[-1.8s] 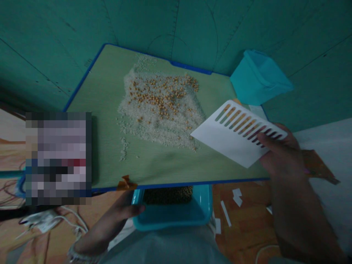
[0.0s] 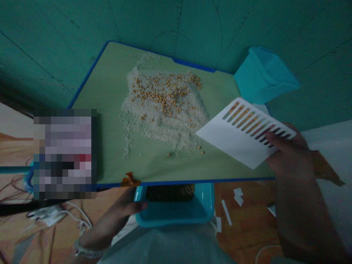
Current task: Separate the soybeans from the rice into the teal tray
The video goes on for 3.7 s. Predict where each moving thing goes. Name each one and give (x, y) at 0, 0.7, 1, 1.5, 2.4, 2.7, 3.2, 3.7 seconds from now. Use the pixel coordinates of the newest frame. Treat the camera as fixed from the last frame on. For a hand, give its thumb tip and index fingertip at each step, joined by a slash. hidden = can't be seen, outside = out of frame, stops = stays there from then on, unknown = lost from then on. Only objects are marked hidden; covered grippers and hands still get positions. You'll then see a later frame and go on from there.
white slotted plastic scraper: (245, 133) (242, 147) (237, 151) (224, 157) (212, 132) (209, 131) (205, 138) (197, 168)
teal tray with soybeans: (175, 204) (179, 203) (181, 203) (180, 203) (168, 202) (165, 202) (166, 202) (168, 204)
right hand: (262, 134)/(270, 128) (258, 145)/(266, 138) (256, 150)/(261, 141) (245, 155)/(250, 147) (232, 133)/(239, 124) (229, 130)/(235, 120) (227, 138)/(231, 129) (221, 164)/(223, 155)

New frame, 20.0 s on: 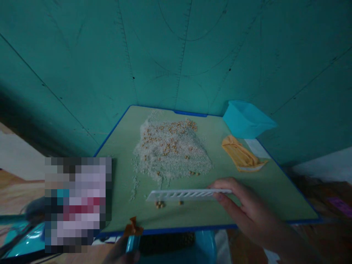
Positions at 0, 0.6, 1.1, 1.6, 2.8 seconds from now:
white slotted plastic scraper: (188, 195) (186, 213) (185, 224) (188, 227) (198, 188)
small cluster of soybeans: (161, 205) hidden hidden hidden (166, 224)
right hand: (217, 195)/(210, 195) (221, 205)/(211, 206) (226, 213)/(217, 215) (229, 214)/(220, 219) (216, 177)/(213, 172)

